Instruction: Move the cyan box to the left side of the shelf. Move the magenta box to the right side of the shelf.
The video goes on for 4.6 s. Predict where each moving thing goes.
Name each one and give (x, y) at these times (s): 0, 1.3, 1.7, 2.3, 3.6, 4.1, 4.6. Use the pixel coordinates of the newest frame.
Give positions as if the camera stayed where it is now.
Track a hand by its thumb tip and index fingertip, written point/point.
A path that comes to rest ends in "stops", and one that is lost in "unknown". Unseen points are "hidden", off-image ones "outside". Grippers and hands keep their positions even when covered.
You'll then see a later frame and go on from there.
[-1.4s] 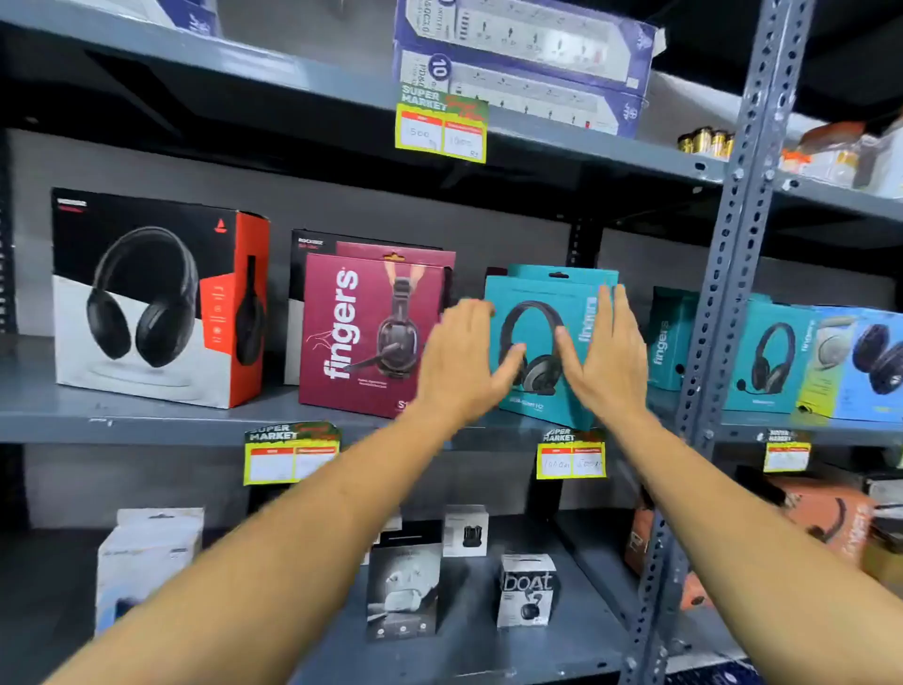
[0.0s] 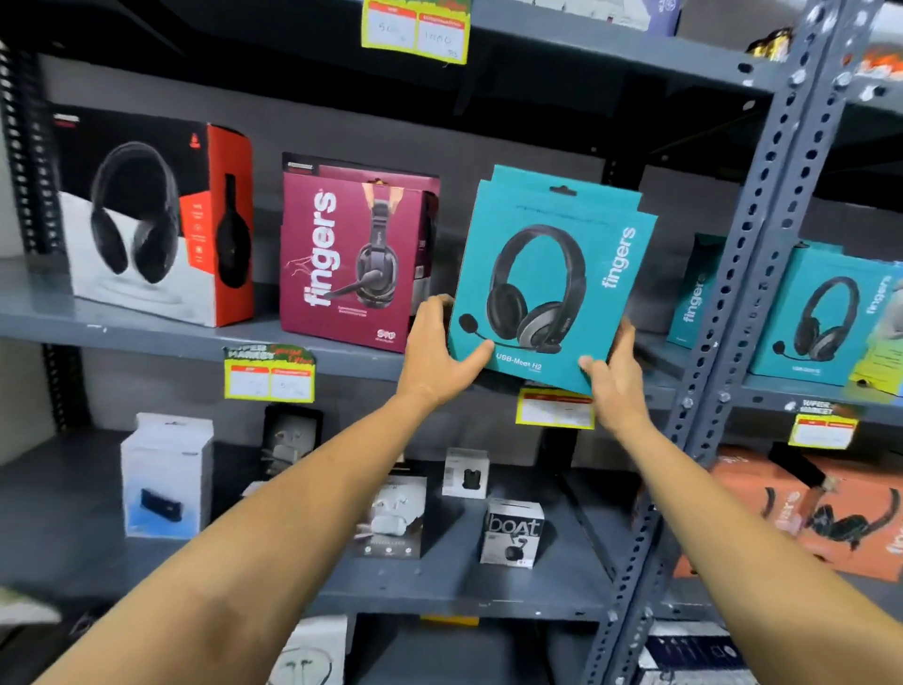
cyan Fingers headset box: (550, 282) outside stops
magenta Fingers headset box: (354, 258) (354, 258) (354, 258) (354, 258) (532, 283) (565, 290) (579, 302)
left hand: (490, 340)/(458, 307) outside outside (288, 274)/(262, 243) (477, 320)/(450, 283) (521, 334)/(494, 293) (404, 293)/(393, 286)
right hand: (584, 357)/(605, 315) outside/(37, 232) (39, 259)/(40, 275) (366, 280)/(430, 256) (558, 300)/(569, 292) (602, 318)/(606, 315) (518, 322)/(540, 342)

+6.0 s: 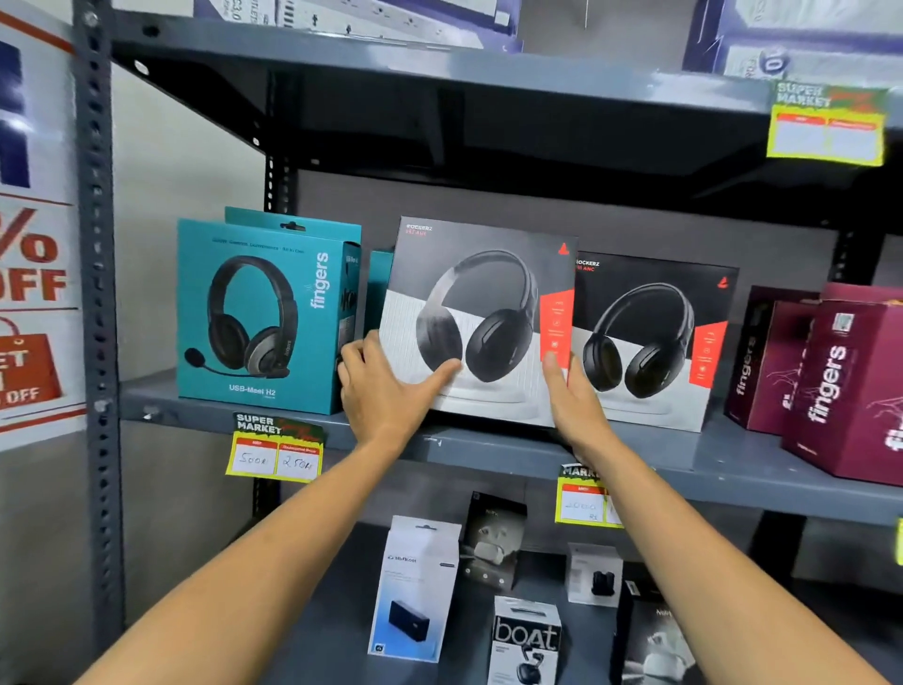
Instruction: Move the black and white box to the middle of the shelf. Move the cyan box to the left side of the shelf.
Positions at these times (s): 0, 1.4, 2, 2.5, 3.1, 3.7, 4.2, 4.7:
cyan Fingers headset box: (262, 312) (262, 312) (262, 312) (342, 320) (450, 331) (439, 331) (434, 330) (402, 327)
black and white Rockerz headphone box: (478, 321) (679, 351) (690, 353) stops
left hand: (456, 359)/(377, 335) (627, 412)/(581, 383) (341, 363)/(323, 347) (303, 348)/(252, 326) (404, 370)/(374, 353) (398, 375)/(384, 354) (396, 376)/(384, 358) (409, 343)/(368, 338)
right hand: (546, 352)/(542, 340) (750, 403)/(761, 383) (512, 398)/(527, 393) (336, 353)/(380, 352) (436, 343)/(478, 345) (428, 356)/(453, 353) (430, 356)/(468, 356) (524, 361)/(536, 334)

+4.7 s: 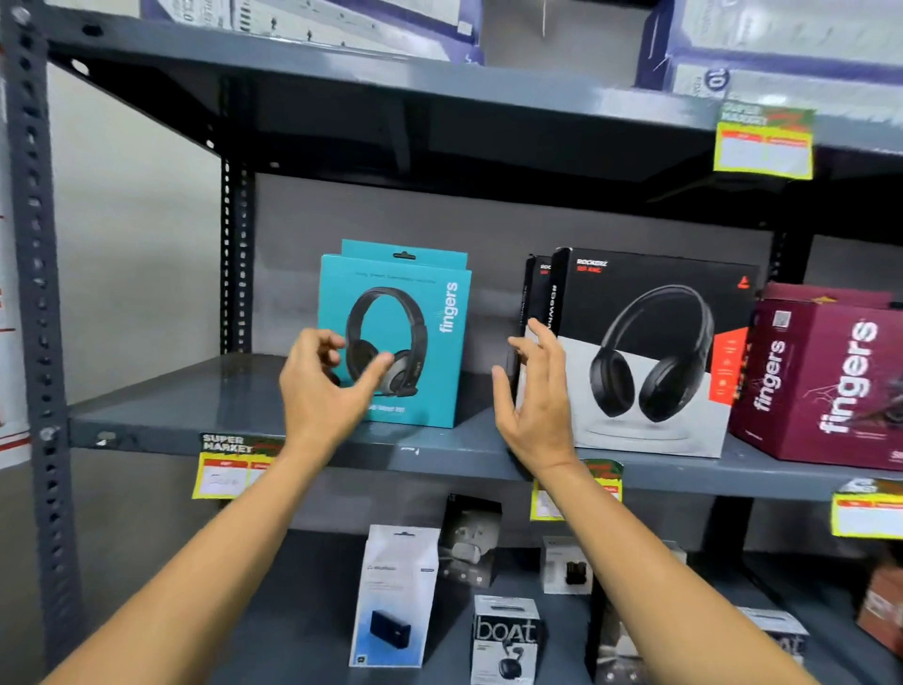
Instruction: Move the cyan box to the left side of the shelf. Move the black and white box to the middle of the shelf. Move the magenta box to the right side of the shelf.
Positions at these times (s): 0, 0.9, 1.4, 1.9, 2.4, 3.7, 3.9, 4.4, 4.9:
magenta Fingers headset box: (830, 379) (830, 379) (830, 379) (830, 379) (830, 379) (748, 366) (743, 368) (748, 365) (753, 365)
black and white Rockerz headphone box: (649, 352) (630, 349) (626, 346) (631, 346) (625, 344) (648, 350) stops
left hand: (387, 354)/(344, 351) (592, 412)/(542, 378) (597, 416)/(542, 374) (600, 417)/(557, 394) (590, 414)/(542, 392) (844, 426)/(752, 395) (831, 431)/(748, 398) (854, 432)/(755, 396) (843, 434)/(777, 403)
right hand: (501, 367)/(511, 340) (663, 403)/(653, 391) (654, 405)/(655, 395) (656, 401)/(655, 391) (656, 399)/(663, 382) (856, 411)/(835, 383) (845, 420)/(826, 397) (872, 413)/(830, 392) (881, 414)/(838, 399)

